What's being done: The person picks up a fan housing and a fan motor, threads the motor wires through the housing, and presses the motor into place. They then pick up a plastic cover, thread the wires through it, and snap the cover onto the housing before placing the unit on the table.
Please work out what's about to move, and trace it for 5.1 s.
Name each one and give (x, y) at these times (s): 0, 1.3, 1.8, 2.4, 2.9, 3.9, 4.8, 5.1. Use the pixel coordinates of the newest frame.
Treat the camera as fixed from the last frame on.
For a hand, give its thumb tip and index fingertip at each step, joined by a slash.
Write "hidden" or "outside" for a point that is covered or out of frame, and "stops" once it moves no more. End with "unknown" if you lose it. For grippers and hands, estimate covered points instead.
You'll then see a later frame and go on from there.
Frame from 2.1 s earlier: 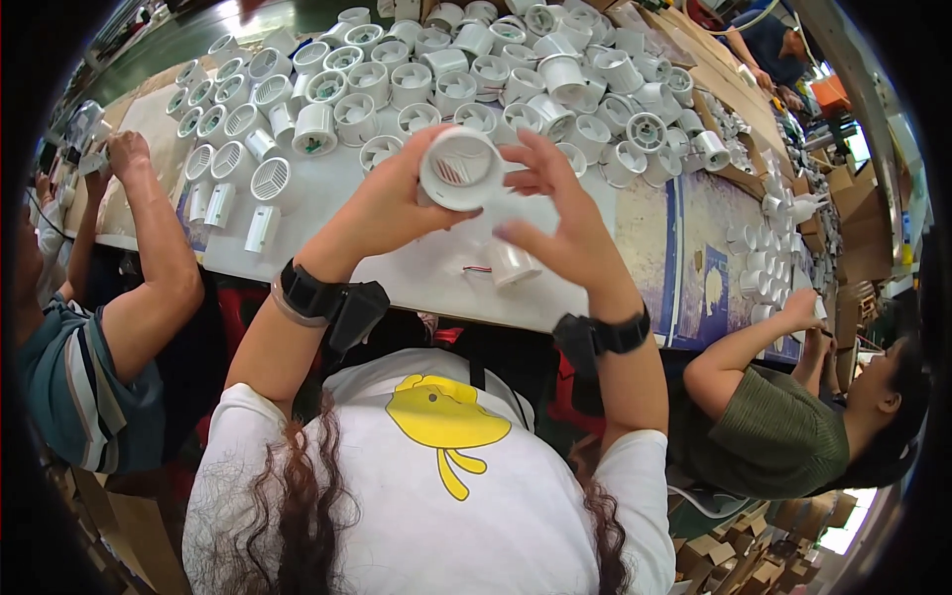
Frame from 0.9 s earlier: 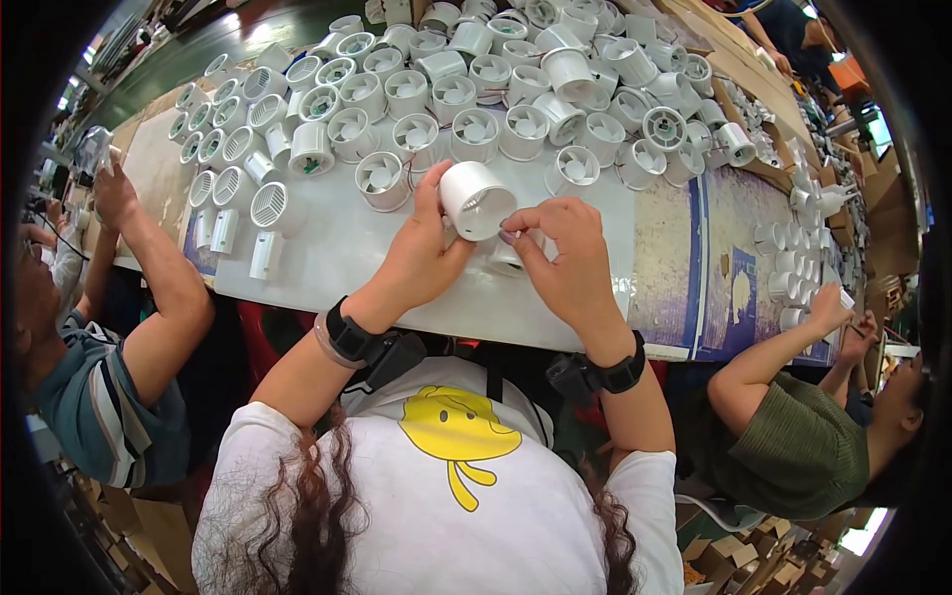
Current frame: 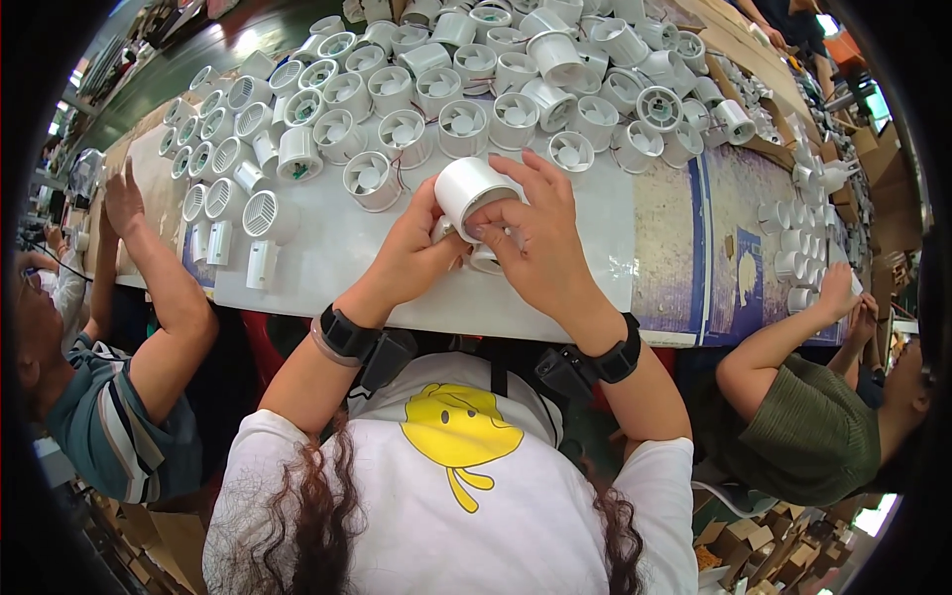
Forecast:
white fan housing with handle: (473, 199) (477, 197) (475, 194) (464, 198) (458, 201) (479, 214) stops
white fan motor with wires: (488, 259) (488, 259) (488, 259) hidden hidden (515, 236) (469, 207) (468, 208)
left hand: (462, 239)/(466, 177) (463, 230)/(478, 187) (461, 229)/(476, 190) (448, 234)/(457, 179) (449, 240)/(465, 191) (471, 236)/(480, 201) (476, 237)/(459, 212) (474, 245)/(465, 235)
right hand: (483, 235)/(480, 221) (497, 240)/(485, 226) (499, 243)/(494, 229) (488, 227)/(486, 221) (479, 231)/(477, 228) (540, 238)/(531, 195) (509, 233)/(478, 178) (521, 235)/(474, 200)

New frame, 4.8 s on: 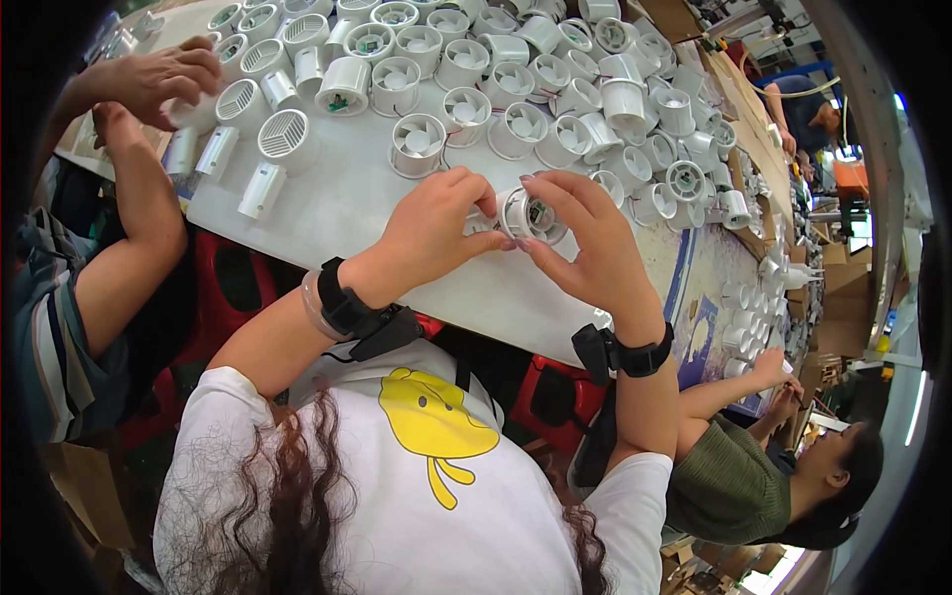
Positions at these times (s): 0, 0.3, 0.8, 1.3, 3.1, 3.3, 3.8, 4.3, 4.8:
white fan housing with handle: (509, 219) (512, 222) (517, 227) (523, 227) (538, 260) (537, 237) (526, 221) (535, 239) (544, 255)
white fan motor with wires: (535, 214) (535, 215) (539, 222) (541, 224) (565, 232) (561, 213) (549, 198) (552, 218) hidden
left hand: (495, 235)/(488, 207) (492, 243)/(489, 230) (494, 246)/(498, 233) (490, 247)/(501, 235) (554, 206)/(573, 200) (541, 196)/(561, 181) (540, 199)/(547, 170) (543, 245)/(554, 196) (523, 288)/(575, 241)
right hand: (535, 243)/(532, 185) (545, 249)/(520, 203) (543, 255)/(520, 211) (548, 256)/(516, 219) (571, 243)/(550, 205) (599, 255)/(583, 221) (557, 269)/(556, 257) (589, 227)/(591, 215) (604, 210)/(605, 200)

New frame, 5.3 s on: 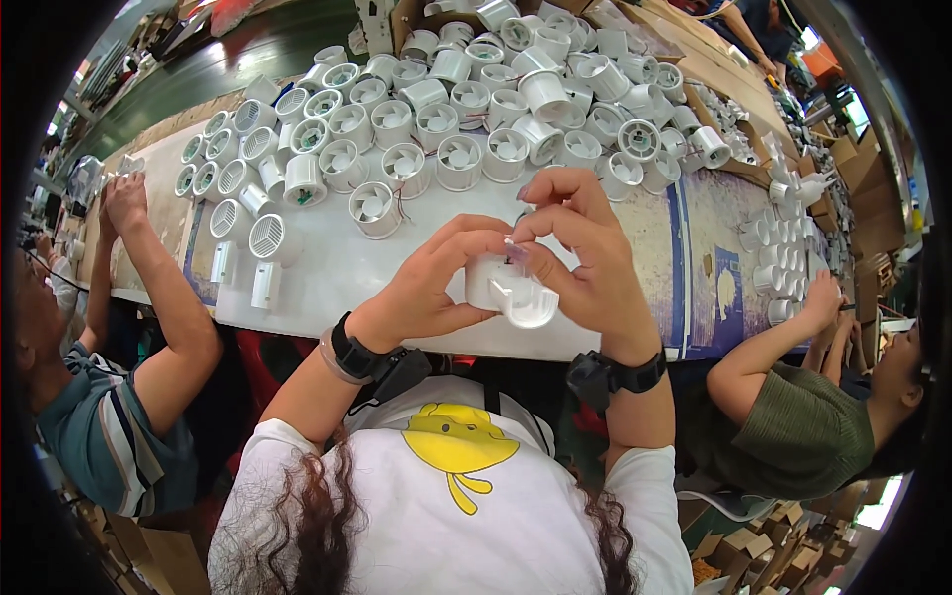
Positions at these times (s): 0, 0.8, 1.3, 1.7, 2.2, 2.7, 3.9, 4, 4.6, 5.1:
white fan housing with handle: (500, 278) (492, 271) (499, 270) (492, 266) (490, 265) (500, 268) (507, 253) (495, 237) (497, 230) (545, 217)
left hand: (495, 308)/(506, 241) (493, 305)/(498, 230) (522, 310)/(503, 208) (514, 302)/(499, 206) (516, 297)/(491, 210) (521, 298)/(480, 193) (529, 288)/(494, 191) (526, 273)/(497, 182) (529, 252)/(498, 184) (553, 265)/(514, 162)
right hand: (517, 252)/(515, 236) (531, 260)/(517, 235) (517, 243)/(509, 231) (507, 247)/(500, 231) (506, 232)/(501, 223) (510, 227)/(484, 222) (524, 217)/(502, 204) (532, 216)/(511, 198) (554, 203)/(525, 188) (615, 196)/(564, 165)

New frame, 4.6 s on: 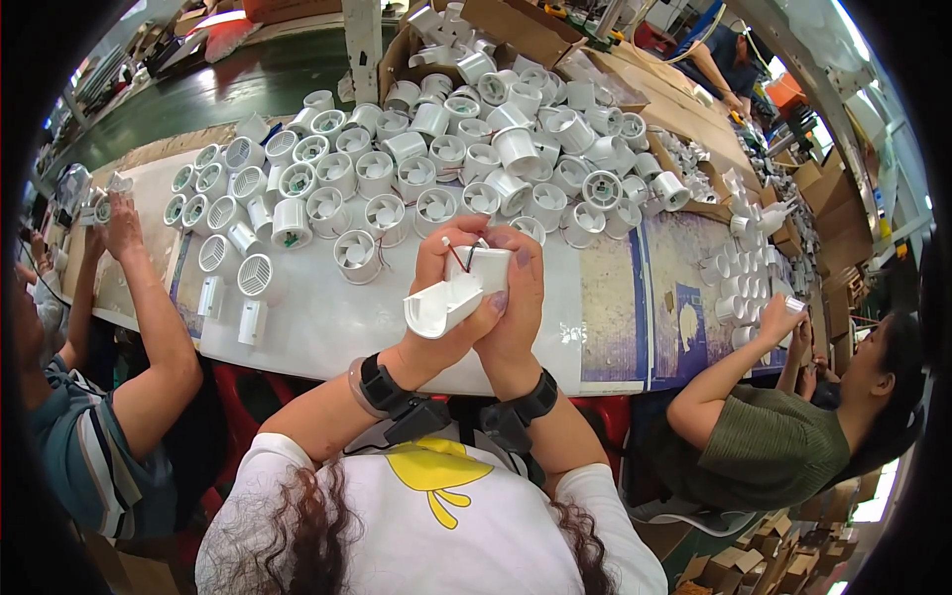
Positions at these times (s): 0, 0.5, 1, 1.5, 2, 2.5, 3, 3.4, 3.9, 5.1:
white fan housing with handle: (470, 278) (514, 266) (489, 276) (472, 276) (462, 274) (515, 274) (362, 173) (179, 146) hidden (162, 174)
white fan housing with handle: (256, 278) (256, 278) (256, 278) (256, 278) (256, 278) (256, 278) (256, 278) (256, 278) (256, 278) (358, 264)
white fan motor with wires: (434, 210) (434, 210) (434, 210) (434, 210) (434, 210) (434, 210) (434, 210) (434, 210) (434, 210) (453, 283)
left hand: (499, 298)/(472, 237) (521, 309)/(486, 217) (492, 297)/(474, 222) (433, 259)/(454, 234) (435, 264)/(447, 233) (490, 281)/(466, 221) (329, 208)/(347, 193) (170, 162)/(167, 166) (167, 163)/(157, 167) (334, 285)/(361, 259)
right hand: (522, 253)/(495, 240) (577, 245)/(531, 218) (538, 289)/(513, 229) (550, 244)/(479, 234) (535, 246)/(480, 229) (558, 233)/(518, 242) (595, 219)/(547, 205) (610, 251)/(576, 251) (594, 256)/(560, 261) (468, 299)/(451, 247)

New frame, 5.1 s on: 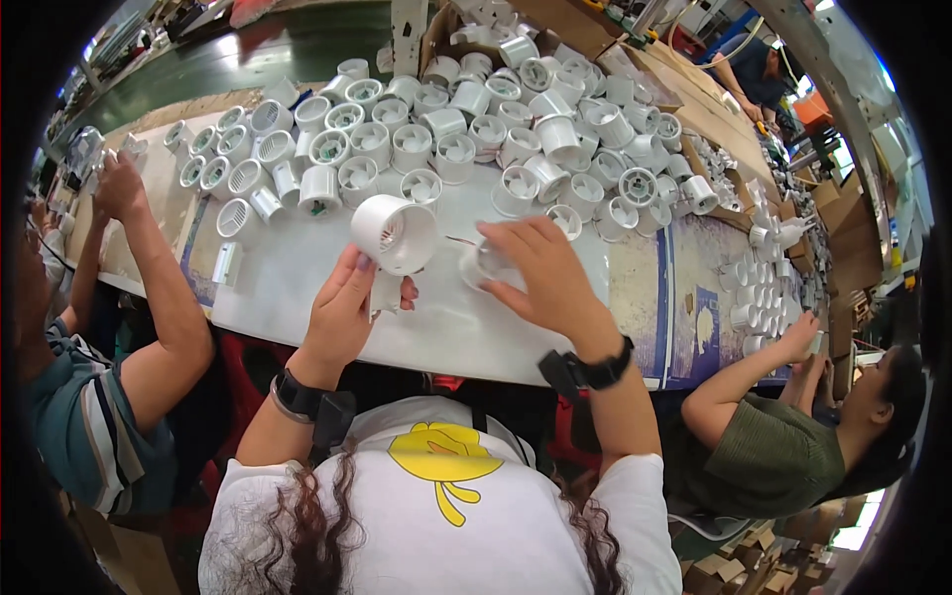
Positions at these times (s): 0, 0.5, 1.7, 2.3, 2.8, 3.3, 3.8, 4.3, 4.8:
white fan housing with handle: (394, 237) (444, 246) (479, 238) (497, 250) (494, 250) (498, 246) (493, 247) (495, 250) (494, 254)
white fan motor with wires: (489, 265) (516, 306) hidden hidden hidden (511, 309) hidden hidden hidden
left hand: (366, 256)/(396, 232) (418, 263)/(438, 239) (452, 250)/(469, 228) (464, 256)/(476, 224) (464, 253)/(474, 225) (481, 274)/(485, 236) (476, 277)/(484, 240) (472, 282)/(481, 239) (470, 283)/(480, 240)
right hand: (501, 282)/(490, 228) (526, 306)/(506, 280) (503, 272)/(507, 263) (500, 279)/(498, 265) (498, 281)/(495, 271) (501, 288)/(495, 268) (501, 288)/(494, 276) (503, 286)/(495, 272) (509, 285)/(505, 277)

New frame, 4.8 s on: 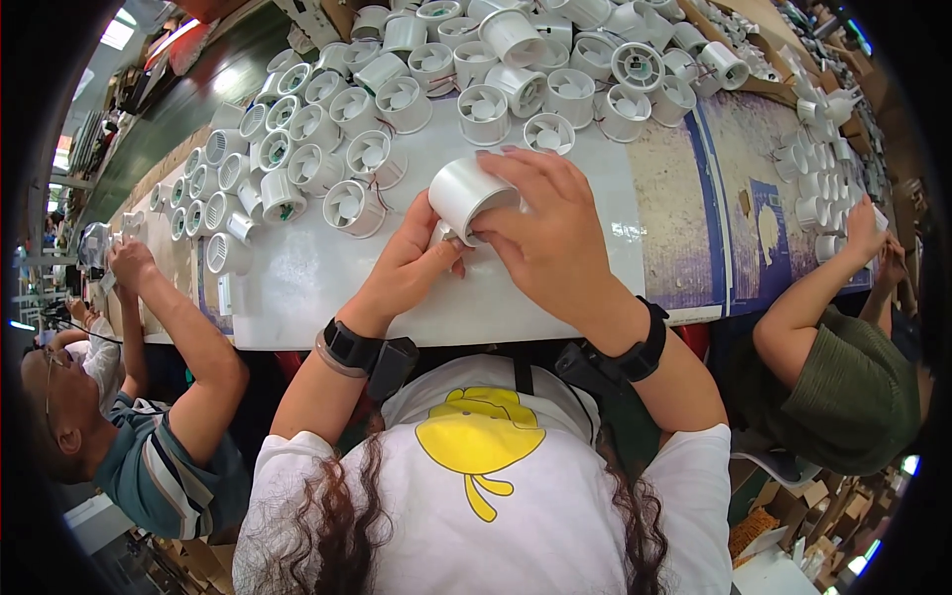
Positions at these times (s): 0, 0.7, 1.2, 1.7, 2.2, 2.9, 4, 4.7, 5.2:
white fan housing with handle: (470, 201) (455, 191) (460, 192) (481, 225) (468, 219) (475, 223) (486, 269) (479, 268) (469, 269)
white fan motor with wires: hidden hidden (504, 236) (518, 225) (480, 203) (472, 209) (500, 233) (492, 229) (484, 227)
left hand: (458, 239)/(460, 186) (454, 233)/(458, 187) (453, 227)/(454, 187) (474, 247)/(468, 210) (465, 247)/(441, 210) (469, 249)/(462, 237) (386, 230)/(426, 193) (462, 209)/(506, 186) (445, 206)/(499, 184)
right hand: (498, 231)/(488, 224) (485, 257)/(471, 229) (517, 265)/(519, 210) (524, 212)/(490, 181) (503, 241)/(466, 180) (512, 232)/(452, 193) (554, 268)/(476, 231) (519, 269)/(463, 214) (504, 248)/(452, 207)

